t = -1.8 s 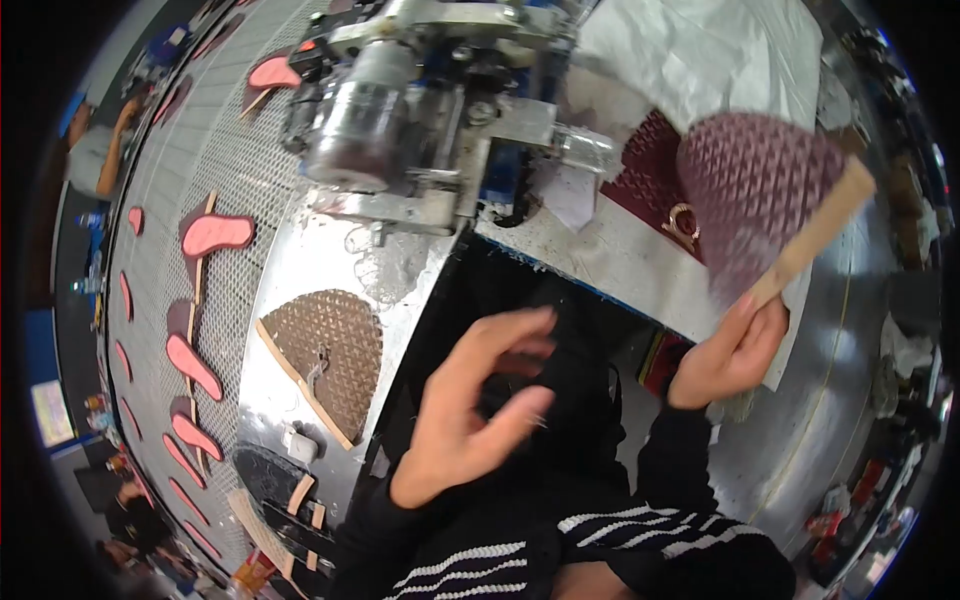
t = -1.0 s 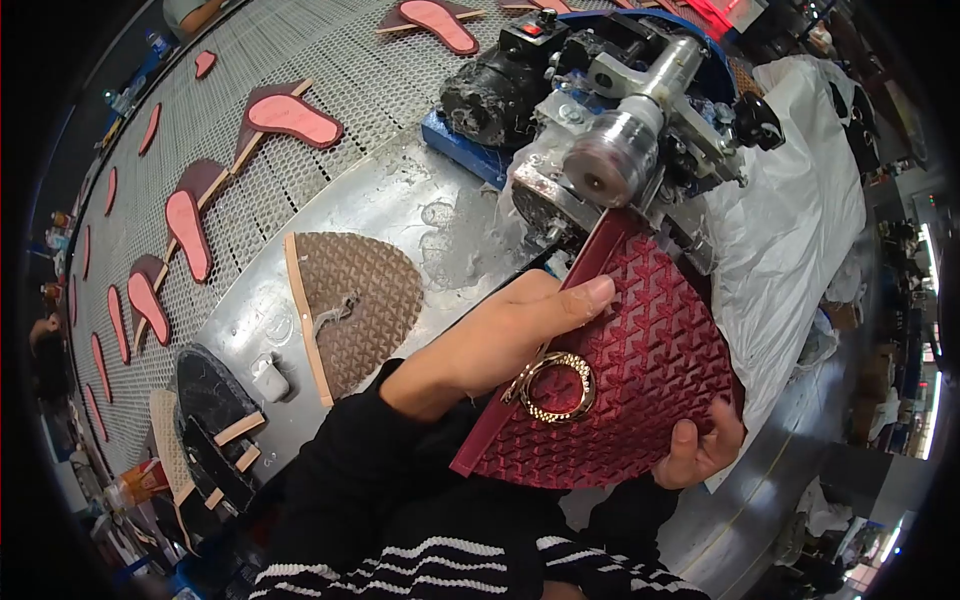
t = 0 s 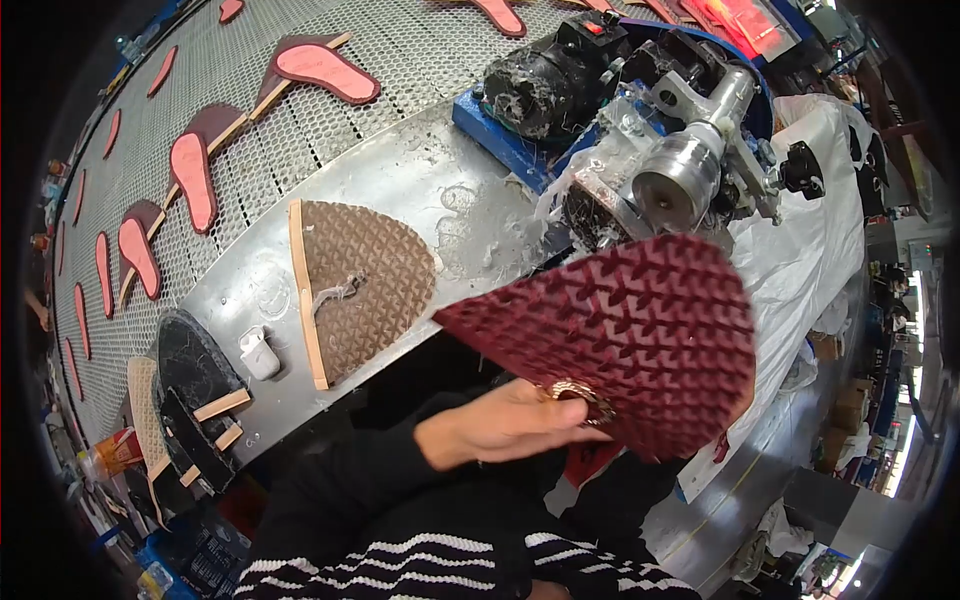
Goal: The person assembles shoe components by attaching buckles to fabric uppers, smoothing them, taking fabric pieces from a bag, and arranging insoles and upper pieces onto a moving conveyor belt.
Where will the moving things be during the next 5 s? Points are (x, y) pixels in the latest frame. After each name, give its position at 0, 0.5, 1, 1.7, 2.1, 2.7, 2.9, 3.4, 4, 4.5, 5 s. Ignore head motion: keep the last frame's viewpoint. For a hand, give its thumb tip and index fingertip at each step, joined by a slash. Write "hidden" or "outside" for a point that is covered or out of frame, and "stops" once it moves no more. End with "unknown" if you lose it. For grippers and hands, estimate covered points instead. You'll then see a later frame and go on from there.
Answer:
burgundy woven upper with gold buckle: (630, 337) (575, 347) (511, 294) (420, 251) (388, 291) hidden hidden (103, 293) (113, 259) stops
pink insole with burgundy rim: (103, 273) (103, 273) (103, 273) (103, 273) (103, 273) (103, 273) (103, 273) (103, 273) (105, 245) (83, 249) (108, 300)
left hand: (570, 403)/(621, 361) (489, 387)/(563, 370) (513, 378)/(606, 392) (369, 330)/(460, 263) (333, 394)/(463, 379) unknown
right hand: (731, 360)/(713, 334) (684, 417)/(650, 372) (555, 409)/(539, 394) (462, 379)/(461, 377) (459, 376)/(454, 368) (451, 378)/(441, 372) (446, 373)/(438, 371) (446, 365)/(440, 367) (448, 363)/(445, 353) (450, 360)/(449, 353) (447, 398)/(438, 376)

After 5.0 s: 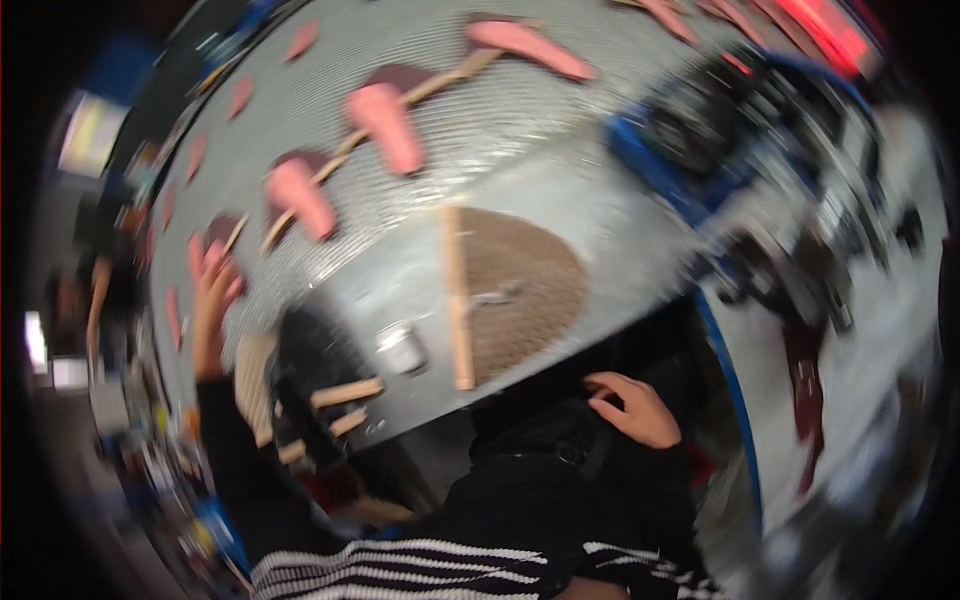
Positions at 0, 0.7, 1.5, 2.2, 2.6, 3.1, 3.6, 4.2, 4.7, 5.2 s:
burgundy woven upper with gold buckle: (806, 375) (825, 352) (754, 408) (713, 334) (668, 327) (658, 311) (557, 281) (93, 378) (208, 306) (210, 273)
left hand: (228, 269)/(228, 254) (667, 477)/(696, 428) (765, 350)/(755, 400) (668, 274)/(694, 295) (626, 387)/(650, 349) (634, 392)/(705, 384) (521, 372)/(611, 308) (101, 366)/(100, 350) (194, 326)/(187, 320) (211, 265)/(198, 268)
right hand: (600, 403)/(594, 380) (815, 407)/(828, 393) (785, 455)/(828, 414) (790, 362)/(796, 343) (782, 354)/(783, 330) (844, 405)/(806, 374) (643, 427)/(628, 411) (467, 484)/(455, 467) (438, 486)/(428, 471) (457, 433)/(448, 433)

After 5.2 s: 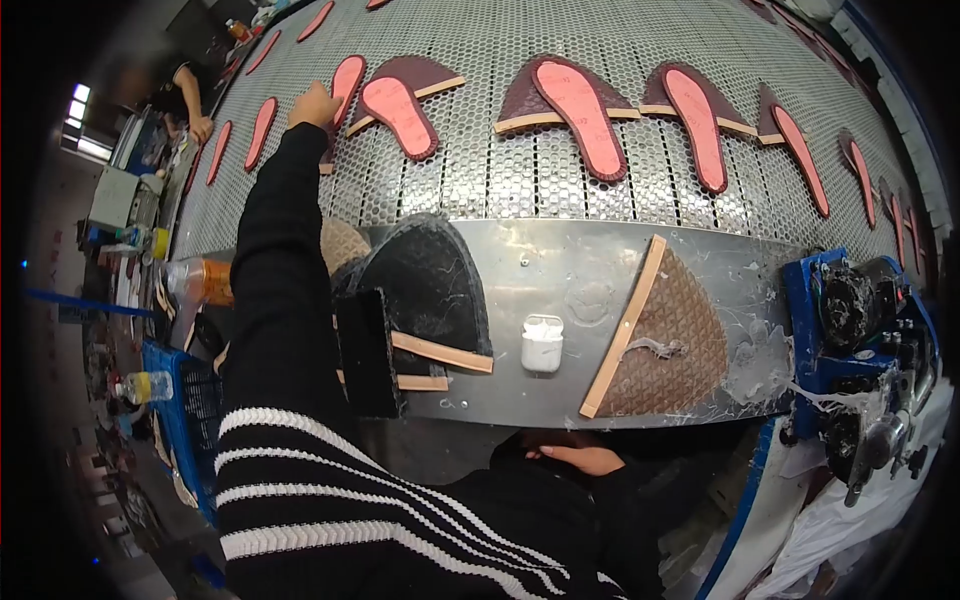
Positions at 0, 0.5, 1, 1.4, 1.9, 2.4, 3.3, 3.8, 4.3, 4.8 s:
pink insole with burgundy rim: (345, 87) (344, 64) (280, 17) (284, 57) (324, 111) (312, 111) (293, 157) (320, 155) stops
left hand: (338, 99)/(318, 93) (344, 83)/(316, 71) (304, 20)/(256, 30) (304, 64)/(261, 70) (321, 112)/(328, 119) (310, 110)/(319, 116) (287, 155)/(251, 148) (404, 35)/(408, 40) (884, 272)/(903, 253) (876, 238)/(907, 263)
right hand: (544, 451)/(528, 443) (555, 432)/(541, 424) (542, 433)/(527, 427) (536, 434)/(523, 428) (531, 435)/(518, 425) (528, 428)/(514, 422) (516, 430)/(500, 429) (523, 440)/(500, 434) (563, 453)/(542, 431) (557, 447)/(535, 428)

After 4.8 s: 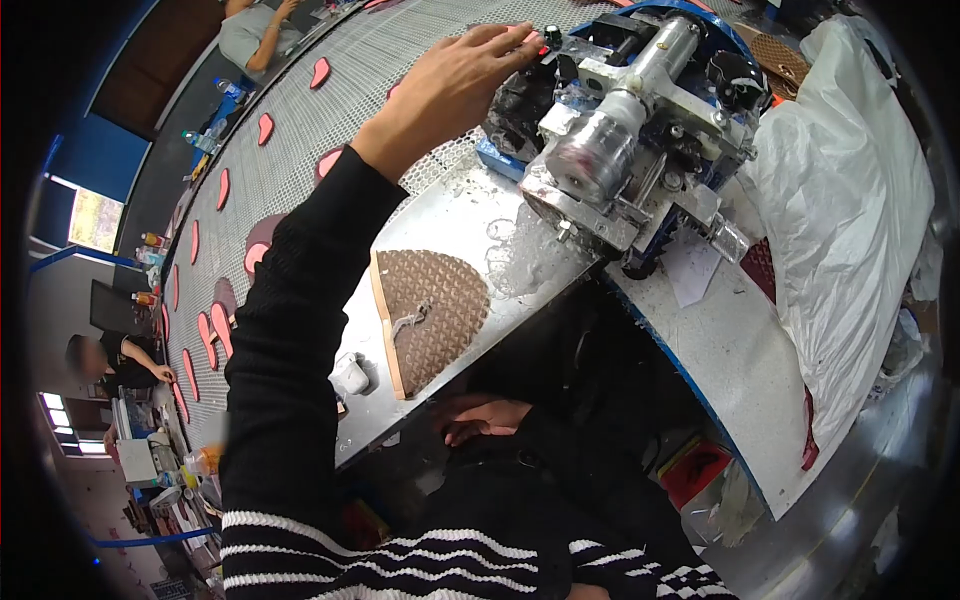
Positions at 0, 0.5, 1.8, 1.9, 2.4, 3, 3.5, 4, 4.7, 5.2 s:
left hand: (491, 66)/(543, 37) (476, 92)/(511, 55) (580, 211)/(633, 210) (582, 212)/(635, 211) (596, 214)/(643, 217) (584, 236)/(632, 228) (575, 215)/(628, 215) (597, 213)/(640, 218) (526, 312)/(542, 294) (609, 352)/(629, 358)

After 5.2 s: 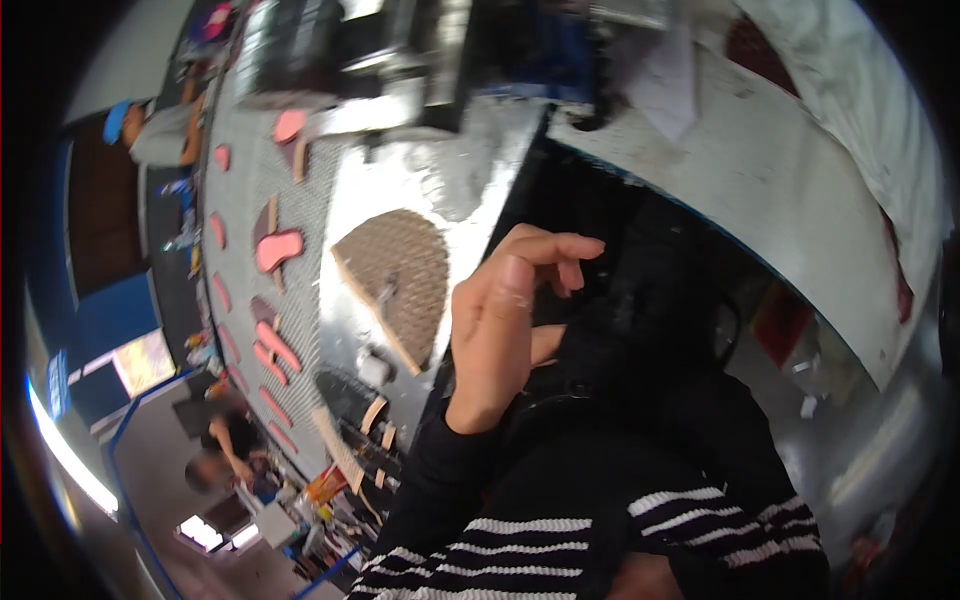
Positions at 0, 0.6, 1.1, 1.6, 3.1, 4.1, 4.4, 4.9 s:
left hand: (527, 271)/(590, 257) (749, 304)/(776, 243) (771, 317)/(811, 260) (745, 358)/(776, 340) (745, 280)/(745, 327) (754, 351)/(752, 355) (745, 323)/(746, 353) (731, 333)/(707, 349)

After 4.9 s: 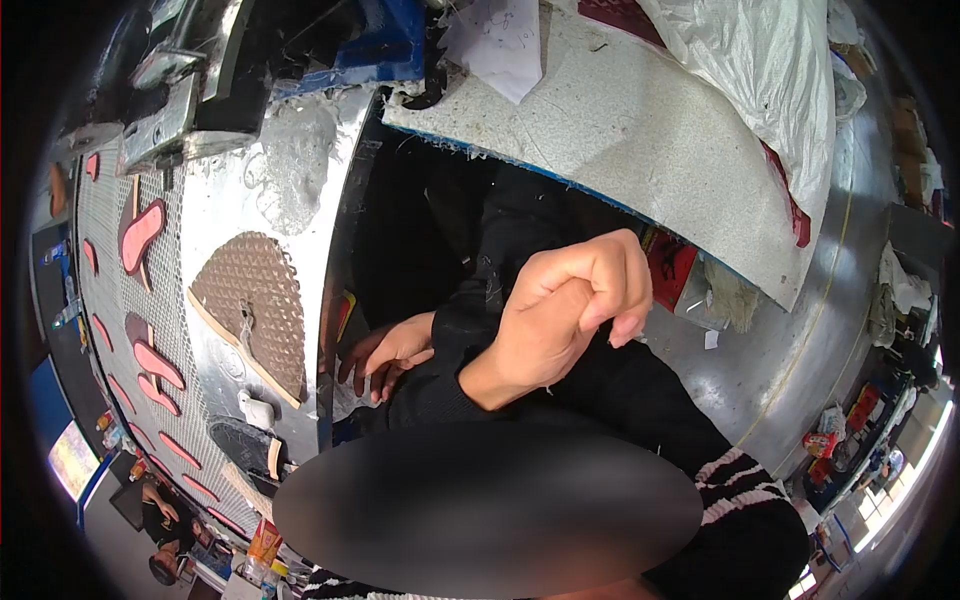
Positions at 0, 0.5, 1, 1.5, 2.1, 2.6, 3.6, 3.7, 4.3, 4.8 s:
left hand: (615, 298)/(588, 322) (614, 284)/(579, 300) (542, 246)/(512, 284) (538, 270)/(556, 292) (513, 304)/(479, 326) (501, 256)/(476, 289) (287, 342)/(310, 292) (274, 372)/(322, 268) (301, 399)/(343, 222) (236, 328)/(286, 178)

